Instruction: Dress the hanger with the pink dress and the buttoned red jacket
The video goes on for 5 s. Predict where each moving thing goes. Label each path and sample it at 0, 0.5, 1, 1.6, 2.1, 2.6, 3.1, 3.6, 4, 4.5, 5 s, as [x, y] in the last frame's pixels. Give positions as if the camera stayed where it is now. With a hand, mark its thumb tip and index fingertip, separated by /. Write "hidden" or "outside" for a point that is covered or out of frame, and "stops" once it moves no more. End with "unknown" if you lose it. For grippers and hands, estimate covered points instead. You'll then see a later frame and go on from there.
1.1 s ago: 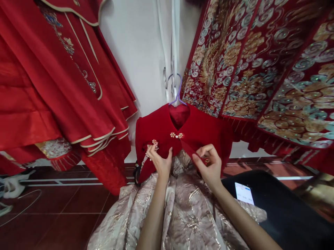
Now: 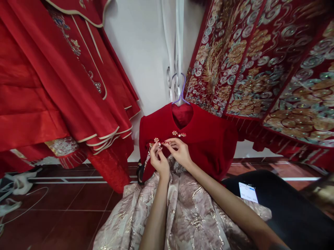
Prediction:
left hand: [159, 149]/[157, 142] [158, 149]/[156, 142] [161, 147]/[158, 142] [159, 144]/[159, 142] [155, 159]/[154, 154] [159, 162]/[157, 158] [160, 162]/[157, 158] [161, 162]/[157, 158] [161, 164]/[155, 159] [158, 161]/[156, 158] [158, 161]/[156, 158]
right hand: [166, 145]/[165, 142] [164, 147]/[162, 145] [164, 144]/[160, 143] [164, 141]/[160, 140] [188, 162]/[183, 162] [187, 164]/[184, 156] [179, 168]/[178, 164] [178, 165]/[179, 165] [159, 158]/[160, 158] stops

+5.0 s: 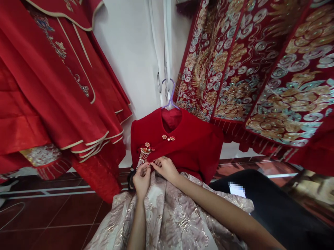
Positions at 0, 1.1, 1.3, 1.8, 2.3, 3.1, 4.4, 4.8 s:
red jacket with decorative buttons: [176, 142] [177, 142] [176, 143] [176, 143] [177, 144] [179, 143] [180, 144] [185, 142]
left hand: [150, 167]/[148, 163] [150, 166]/[149, 163] [152, 167]/[150, 164] [153, 168]/[150, 167] [154, 169]/[151, 167] [152, 149]/[153, 146] [174, 136]/[176, 136] [169, 137]/[172, 137]
right hand: [153, 164]/[154, 165] [161, 170]/[159, 165] [162, 170]/[157, 165] [161, 170]/[157, 166] [161, 170]/[158, 167] [167, 173]/[170, 173] [166, 174]/[171, 173] [157, 133]/[165, 119]

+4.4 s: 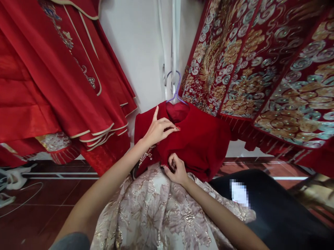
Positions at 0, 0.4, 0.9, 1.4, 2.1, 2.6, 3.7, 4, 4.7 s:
red jacket with decorative buttons: [182, 139] [185, 136] [176, 121] [177, 117] [178, 124] [186, 130] [139, 155] stops
pink floral dress: [168, 208] [168, 208] [168, 208] [168, 208] [172, 190] [172, 193] [168, 190] [171, 191] [172, 191]
purple clothes hanger: [176, 98] [176, 98] [176, 98] [176, 98] [176, 98] [175, 108] [171, 113] [174, 111] [176, 110]
left hand: [177, 131]/[178, 131] [172, 132]/[175, 131] [153, 121]/[150, 119] [152, 119]/[147, 117] [152, 124]/[145, 124] [140, 118]/[143, 121] [157, 123]/[163, 128] [161, 131]/[167, 131] [165, 133]/[170, 134]
right hand: [166, 167]/[172, 167] [159, 127]/[168, 113] [183, 140]/[205, 125] [201, 124]/[215, 116] [204, 129]/[216, 123] [210, 124]/[211, 120] [225, 161]/[220, 160] [257, 142]/[246, 136] [208, 123]/[213, 123]

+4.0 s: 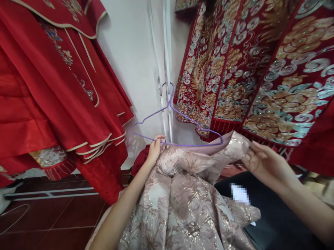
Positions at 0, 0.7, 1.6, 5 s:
purple clothes hanger: [171, 118] [171, 117] [175, 115] [175, 112]
left hand: [160, 139]/[165, 138] [163, 140]/[168, 141] [141, 123]/[142, 123] [141, 133]/[141, 132]
right hand: [249, 144]/[239, 139] [203, 128]/[208, 128] [211, 121]/[208, 120] unknown

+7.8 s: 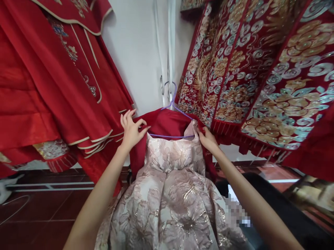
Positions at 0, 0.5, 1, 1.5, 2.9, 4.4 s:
red jacket with decorative buttons: [170, 124] [181, 130] [178, 128] [179, 132] [181, 129] [179, 144]
left hand: [150, 128]/[147, 126] [152, 134]/[149, 132] [162, 135]/[159, 132] [168, 142]/[167, 138] [174, 141]/[175, 142] [177, 163]/[180, 156]
right hand: [197, 130]/[197, 131] [172, 142]/[171, 141] [185, 148]/[184, 142] [179, 146]/[177, 143] [176, 141]/[174, 135] [162, 156]/[161, 153]

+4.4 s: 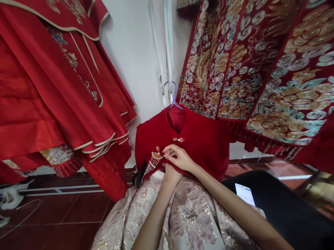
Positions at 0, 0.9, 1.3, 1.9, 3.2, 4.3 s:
left hand: [181, 162]/[184, 155] [161, 156]/[158, 149] [161, 155]/[158, 149] [160, 155]/[158, 149] [165, 178]/[165, 168] [166, 169]/[165, 167]
right hand: [166, 155]/[164, 153] [166, 152]/[163, 149] [166, 152]/[163, 149] [164, 151]/[162, 149] [179, 173]/[177, 168] [168, 165]/[165, 164]

